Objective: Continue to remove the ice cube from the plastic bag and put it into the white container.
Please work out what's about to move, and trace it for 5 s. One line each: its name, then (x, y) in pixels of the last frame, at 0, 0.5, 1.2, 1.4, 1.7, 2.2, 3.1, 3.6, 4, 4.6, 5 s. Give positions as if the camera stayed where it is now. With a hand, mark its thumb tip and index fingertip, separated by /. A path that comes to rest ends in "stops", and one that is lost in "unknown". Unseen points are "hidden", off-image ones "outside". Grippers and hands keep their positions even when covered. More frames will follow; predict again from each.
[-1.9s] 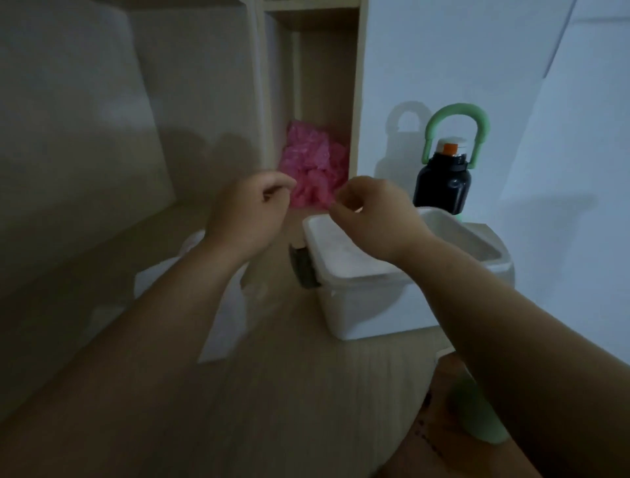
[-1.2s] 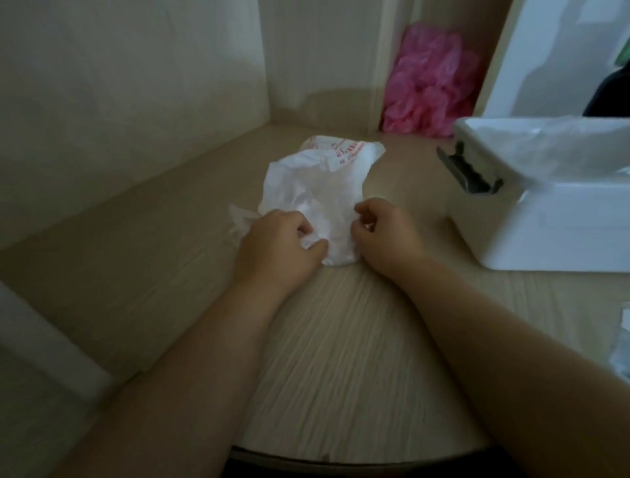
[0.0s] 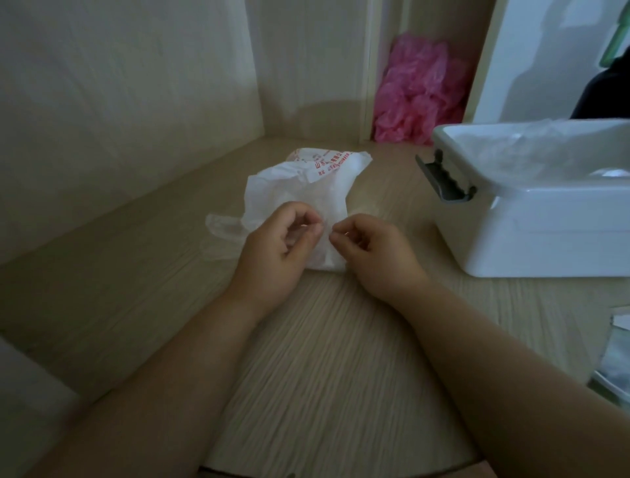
clear plastic glove: (323, 235) (322, 227) (329, 205) (314, 215) (311, 208) (324, 224) (507, 123) (592, 152) (548, 194) hidden hidden
left hand: (324, 228)/(325, 217) (319, 220)/(333, 223) (293, 185)/(310, 188) (310, 215)/(316, 220) (303, 209)/(311, 215) (311, 221)/(298, 216) (457, 82)/(462, 102) (573, 166)/(555, 140) (523, 210)/(534, 206) (499, 89)/(492, 87) (284, 241)/(279, 224)
right hand: (329, 232)/(329, 231) (322, 233)/(321, 234) (360, 209)/(341, 199) (356, 214)/(346, 212) (343, 210)/(341, 219) (364, 229)/(367, 221) (619, 79)/(595, 115) outside (569, 210)/(550, 191) (528, 98)/(529, 89) (305, 238)/(304, 209)

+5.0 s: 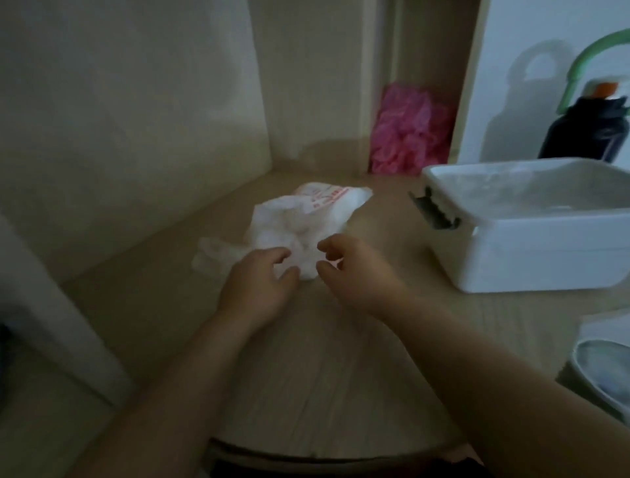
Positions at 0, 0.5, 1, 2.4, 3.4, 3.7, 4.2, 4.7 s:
clear plastic glove: hidden (309, 248) (319, 256) (322, 254) (324, 258) (327, 255) (321, 246) (338, 192)
left hand: (297, 264)/(291, 250) (307, 258)/(307, 259) (312, 251)/(313, 253) (320, 250)/(316, 236) (318, 262)/(333, 256) (311, 247)/(316, 250) (282, 265)/(274, 259) (287, 246)/(279, 235)
right hand: (316, 261)/(314, 237) (316, 263)/(316, 236) (311, 262)/(315, 249) (322, 251)/(323, 262) (319, 241)/(322, 248) (340, 235)/(334, 251) (372, 225)/(358, 222) (406, 141)/(389, 142)

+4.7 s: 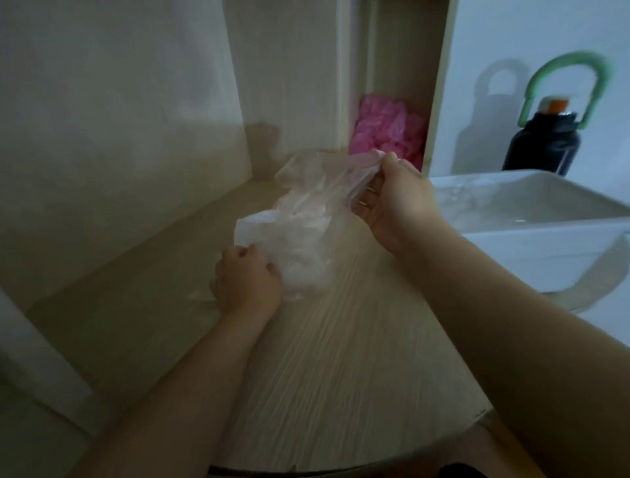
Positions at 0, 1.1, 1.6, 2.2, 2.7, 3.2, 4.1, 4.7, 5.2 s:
clear plastic glove: (315, 207) (441, 146) (469, 200) (480, 229) hidden hidden hidden hidden hidden
clear plastic glove: hidden hidden hidden hidden hidden (300, 284) (319, 256) (371, 179) (447, 204)
left hand: (268, 259)/(259, 247) (409, 117)/(407, 127) (418, 138)/(405, 122) (455, 251)/(441, 251) (415, 159)/(416, 152) (307, 290)/(299, 273) (294, 270)/(296, 271) (340, 141)/(329, 164) (435, 153)/(437, 149)
right hand: (378, 158)/(361, 159) (480, 111)/(482, 113) (554, 173)/(557, 162) (510, 242)/(501, 229) (445, 156)/(446, 161) (299, 288)/(307, 252) (343, 246)/(336, 250) (401, 122)/(369, 107) (453, 132)/(493, 84)

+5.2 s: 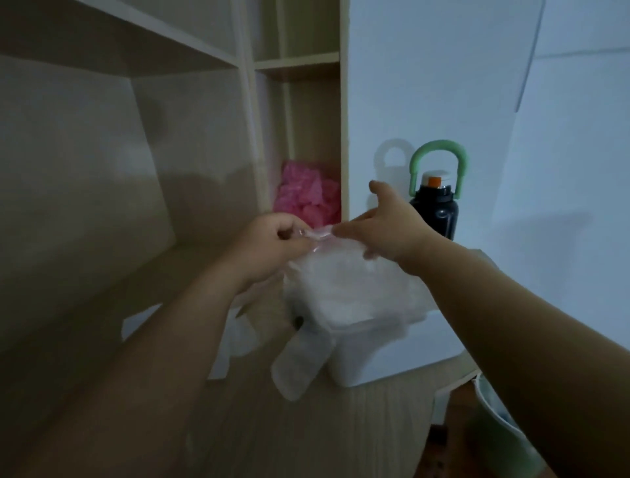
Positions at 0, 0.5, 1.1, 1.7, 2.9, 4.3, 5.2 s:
clear plastic glove: (335, 291) (369, 270) (382, 283) (387, 300) hidden hidden hidden
clear plastic glove: hidden hidden hidden hidden (114, 445) (237, 281) (409, 273)
left hand: (318, 243)/(317, 241) (352, 247)/(355, 231) (371, 311)/(362, 315) (366, 319)/(360, 309) (178, 386)/(164, 411) (241, 214)/(246, 224) (378, 310)/(366, 279)
right hand: (329, 226)/(363, 179) (399, 261)/(407, 241) (400, 301)/(396, 276) (405, 313)/(387, 274) (166, 425)/(174, 388) (303, 239)/(322, 216) (402, 249)/(421, 232)

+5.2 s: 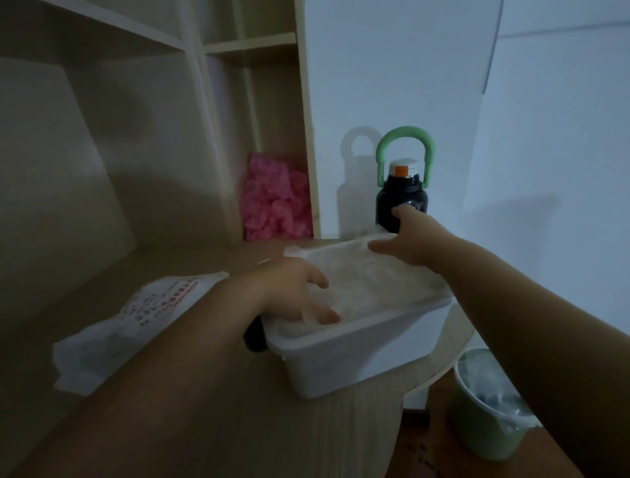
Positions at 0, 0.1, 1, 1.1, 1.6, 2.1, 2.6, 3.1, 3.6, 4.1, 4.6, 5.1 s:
white plastic bag with red print: (133, 323) (133, 323) (133, 323) (133, 323) (133, 323) (139, 333) (149, 330) (156, 330) (145, 338) (141, 341) (150, 339) (146, 338)
clear plastic glove: (359, 281) (366, 290) (284, 319) (284, 319) hidden hidden hidden hidden hidden hidden hidden hidden
left hand: (340, 315)/(330, 280) (343, 318)/(336, 283) (282, 239)/(283, 255) (235, 245)/(244, 248) (121, 381)/(120, 361) (160, 349)/(167, 345) (158, 333)/(165, 321) (166, 333)/(176, 327) (151, 344)/(160, 348) (110, 331)/(125, 347) (160, 340)/(163, 342) (127, 338)/(136, 336)
right hand: (366, 246)/(387, 225) (355, 239)/(368, 205) (319, 235)/(321, 225) (265, 240)/(273, 243) (159, 366)/(182, 318) (172, 356)/(187, 319) (178, 360)/(179, 330) (176, 358)/(182, 299) (155, 359)/(173, 303) (207, 304)/(228, 290) (208, 307)/(208, 312) (210, 311)/(209, 319)

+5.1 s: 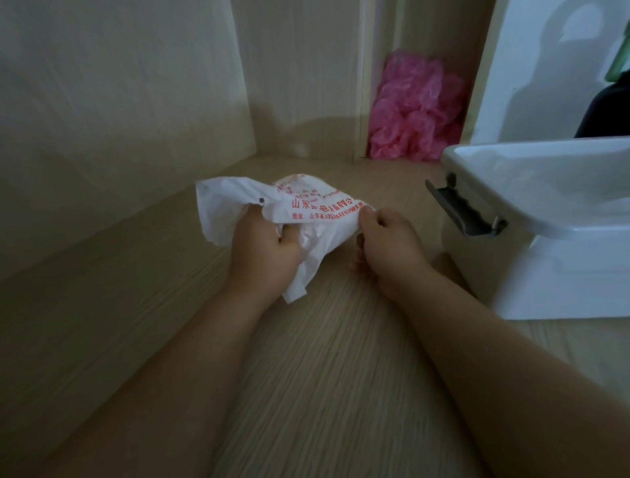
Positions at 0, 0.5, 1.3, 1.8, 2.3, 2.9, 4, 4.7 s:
white plastic bag with red print: (300, 215) (308, 214) (313, 227) (323, 206) (338, 218) (342, 197) (359, 188) (359, 188)
crumpled bunch of clear plastic gloves: hidden hidden (299, 242) (319, 244) (307, 233) (326, 252) (322, 223) (318, 210)
left hand: (285, 209)/(290, 211) (284, 215)/(286, 210) (286, 234)/(274, 259) (313, 249)/(314, 221) (302, 229)/(317, 213) (340, 261)/(341, 226) (305, 222)/(314, 219) (339, 253)/(319, 238)
right hand: (366, 202)/(356, 215) (385, 199)/(376, 216) (335, 214)/(339, 234) (351, 204)/(345, 214) (385, 206)/(387, 220) (344, 216)/(350, 207) (364, 199)/(353, 211) (370, 203)/(354, 221)

